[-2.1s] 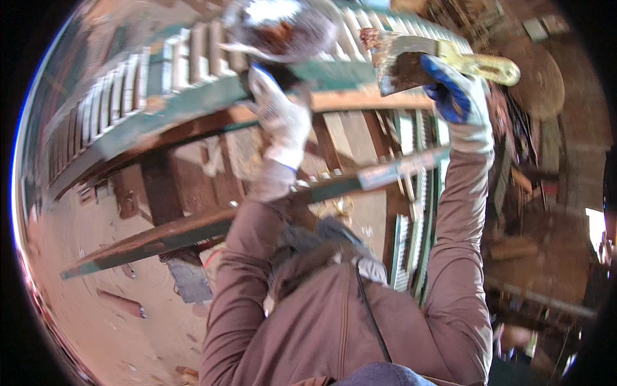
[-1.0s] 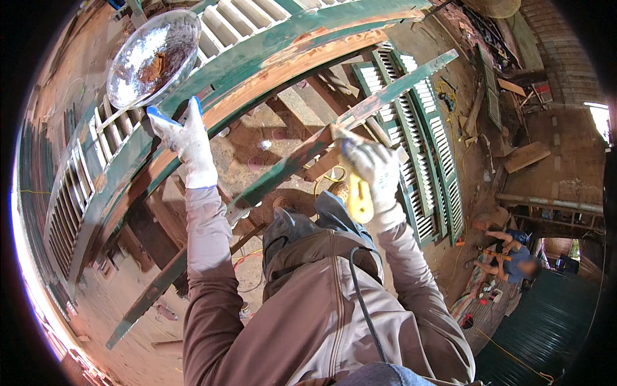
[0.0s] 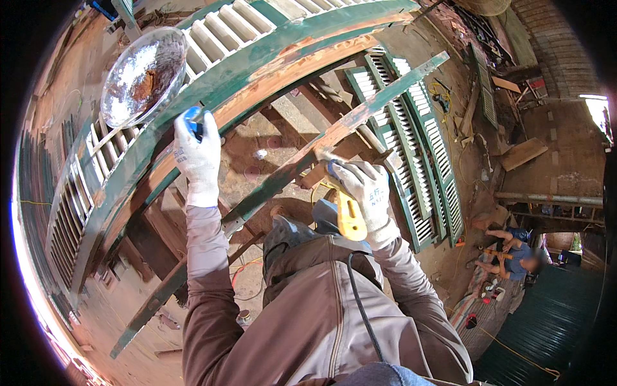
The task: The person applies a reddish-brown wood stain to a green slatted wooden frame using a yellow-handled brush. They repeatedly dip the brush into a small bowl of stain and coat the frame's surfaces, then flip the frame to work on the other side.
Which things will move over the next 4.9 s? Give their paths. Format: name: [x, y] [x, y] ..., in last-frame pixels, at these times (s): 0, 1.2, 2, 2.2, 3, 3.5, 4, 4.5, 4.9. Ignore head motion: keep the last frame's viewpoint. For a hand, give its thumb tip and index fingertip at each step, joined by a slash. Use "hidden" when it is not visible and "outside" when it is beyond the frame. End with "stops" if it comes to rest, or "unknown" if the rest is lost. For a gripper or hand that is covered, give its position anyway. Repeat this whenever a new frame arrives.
yellow-handled putty knife: [342, 195] [394, 169] [459, 85] [438, 83] [457, 84] [462, 83] [391, 117] [281, 103] [300, 118]
green and brown slatted wooden shutter: [275, 181] [287, 167] [315, 149] [310, 151] [320, 141] [303, 152] [252, 172] [197, 191] [200, 224]
left hand: [209, 114]/[196, 112] [270, 201]/[260, 182] [278, 210]/[269, 192] [277, 212]/[267, 193] [281, 221]/[271, 201] [277, 219]/[264, 200] [283, 194]/[265, 190] [221, 225]/[185, 217] [155, 311]/[130, 302]
right hand: [343, 182]/[338, 163] [377, 169]/[380, 155] [457, 80]/[460, 72] [443, 85]/[446, 72] [455, 89]/[456, 78] [460, 84]/[458, 77] [380, 114]/[375, 99] [262, 112]/[263, 92] [281, 120]/[280, 104]

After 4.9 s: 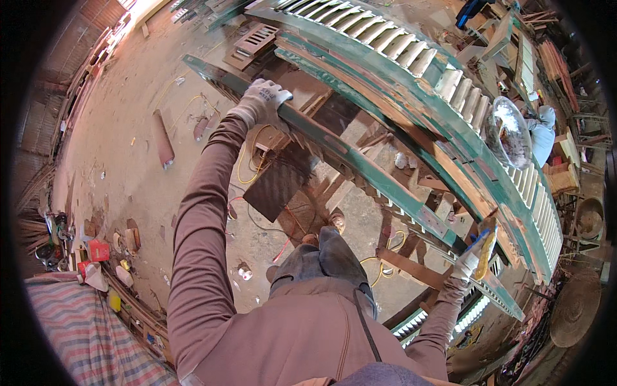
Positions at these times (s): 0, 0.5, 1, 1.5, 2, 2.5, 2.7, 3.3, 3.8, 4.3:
yellow-handled putty knife: [488, 247] [471, 238] [340, 185] [332, 194] [307, 175] [311, 163] [301, 159] [315, 133] [320, 120] [200, 80]
green and brown slatted wooden shutter: [357, 169] [350, 155] [323, 127] [323, 135] [321, 135] [314, 132] [312, 132] [293, 114] [257, 95] [265, 104]
left hand: [286, 128]/[289, 95] [276, 111]/[273, 93] [287, 113]/[283, 91] [280, 113]/[278, 96] [283, 120]/[277, 98] [279, 114]/[277, 100] [277, 108]/[277, 100] [283, 105]/[285, 97] [197, 61]/[204, 57] [230, 64]/[222, 56]
right hand: [487, 236]/[490, 230] [469, 224]/[478, 216] [348, 180]/[355, 159] [336, 182]/[345, 166] [319, 170]/[324, 152] [317, 159]/[327, 145] [312, 154]/[318, 140] [321, 117]/[329, 103] [325, 111]/[331, 93] [204, 70]/[203, 61]

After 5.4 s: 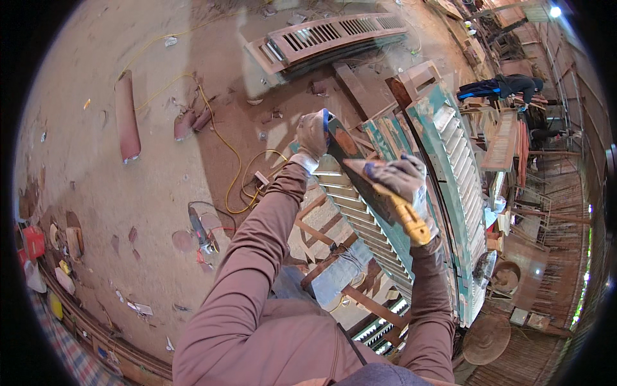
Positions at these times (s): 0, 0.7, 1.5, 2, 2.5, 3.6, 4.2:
yellow-handled putty knife: [386, 195] [401, 203] [395, 233] [376, 331] [348, 327] [331, 351] [354, 351]
green and brown slatted wooden shutter: [384, 222] [376, 210] [363, 208] [371, 265] [351, 275] [345, 275] [361, 293]
left hand: [329, 127]/[325, 111] [322, 121]/[318, 105] [303, 109]/[308, 112] [265, 112]/[274, 112] [210, 145]/[207, 143] [234, 208]/[238, 208] [405, 272]/[397, 263]
right hand: [372, 185]/[373, 171] [385, 197]/[389, 176] [386, 229]/[384, 210] [391, 330]/[385, 313] [343, 304]/[345, 304] [323, 330]/[326, 331] [366, 337]/[364, 330]

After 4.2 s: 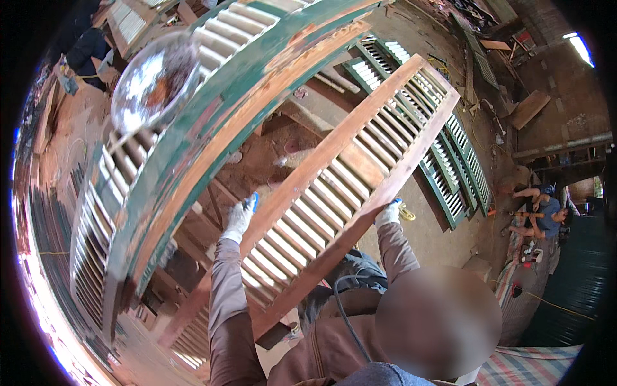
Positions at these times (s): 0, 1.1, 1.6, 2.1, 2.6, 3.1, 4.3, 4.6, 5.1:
yellow-handled putty knife: [401, 210] [378, 197] [375, 171] [288, 177] [289, 243] [335, 212] [461, 143] [450, 121] [422, 135]
metal bowl of reddish-brown stain: [155, 82] [155, 82] [155, 82] [155, 82] [155, 82] [155, 82] [339, 119] [406, 121] [420, 124]
green and brown slatted wooden shutter: [308, 207] [296, 206] [280, 240] [267, 254] [255, 252] [324, 154] stops
left hand: [245, 202]/[239, 206] [246, 227]/[233, 226] [277, 317]/[287, 310] [270, 304]/[280, 286] [268, 299]/[279, 291] [242, 295]/[247, 289] [313, 171]/[322, 157] [379, 148]/[365, 140] [400, 134]/[382, 120]
right hand: [381, 191]/[371, 188] [350, 187]/[349, 184] [360, 178]/[357, 174] [285, 178]/[272, 168] [275, 249]/[261, 238] [331, 223]/[329, 206] [451, 143]/[449, 138] [444, 125]/[443, 112] [424, 139]/[420, 132]

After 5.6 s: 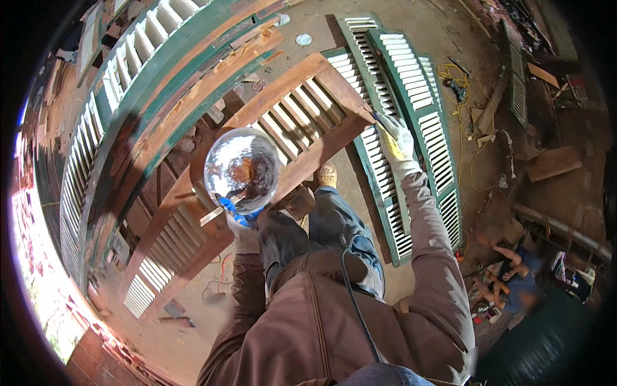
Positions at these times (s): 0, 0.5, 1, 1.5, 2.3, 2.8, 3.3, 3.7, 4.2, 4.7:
yellow-handled putty knife: [384, 133] [344, 87] [348, 78] [354, 89] [390, 134] [405, 145] [388, 163] [332, 182] [330, 193] [336, 185]
metal bowl of reddish-brown stain: [242, 171] [232, 187] [237, 186] [237, 188] [237, 186] [231, 203] [243, 281] [249, 253] [245, 255] [247, 246]
left hand: [221, 200]/[235, 185] [224, 217]/[228, 206] [225, 218]/[231, 205] [226, 219]/[231, 207] [226, 215]/[232, 202] [232, 231]/[231, 218] [250, 299]/[243, 283] [253, 286]/[249, 277] [243, 286]/[241, 275] [241, 277]/[238, 267]
right hand: [380, 127]/[376, 113] [337, 79]/[330, 69] [342, 77]/[329, 74] [347, 84]/[335, 82] [385, 133]/[377, 125] [394, 141]/[385, 133] [374, 154]/[364, 147] [325, 166]/[315, 154] [329, 178]/[323, 164] [331, 172]/[323, 161]

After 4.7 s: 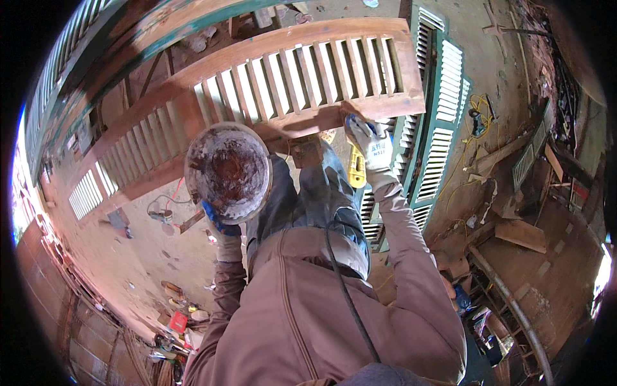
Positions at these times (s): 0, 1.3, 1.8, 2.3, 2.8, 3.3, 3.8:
yellow-handled putty knife: [354, 150] [396, 141] [394, 142] [385, 141] [344, 147] [337, 142] [335, 149]
metal bowl of reddish-brown stain: [228, 173] [241, 165] [242, 174] [242, 174] [242, 178] [240, 177] [234, 183]
left hand: [207, 205]/[206, 192] [217, 199]/[219, 184] [220, 210]/[218, 199] [220, 211]/[219, 198] [220, 212]/[223, 198] [219, 213]/[222, 198] [218, 219]/[216, 207]
right hand: [354, 135]/[353, 120] [391, 128]/[389, 115] [386, 127]/[384, 117] [378, 128]/[374, 118] [342, 130]/[328, 119] [335, 130]/[323, 120] [329, 133]/[318, 124]

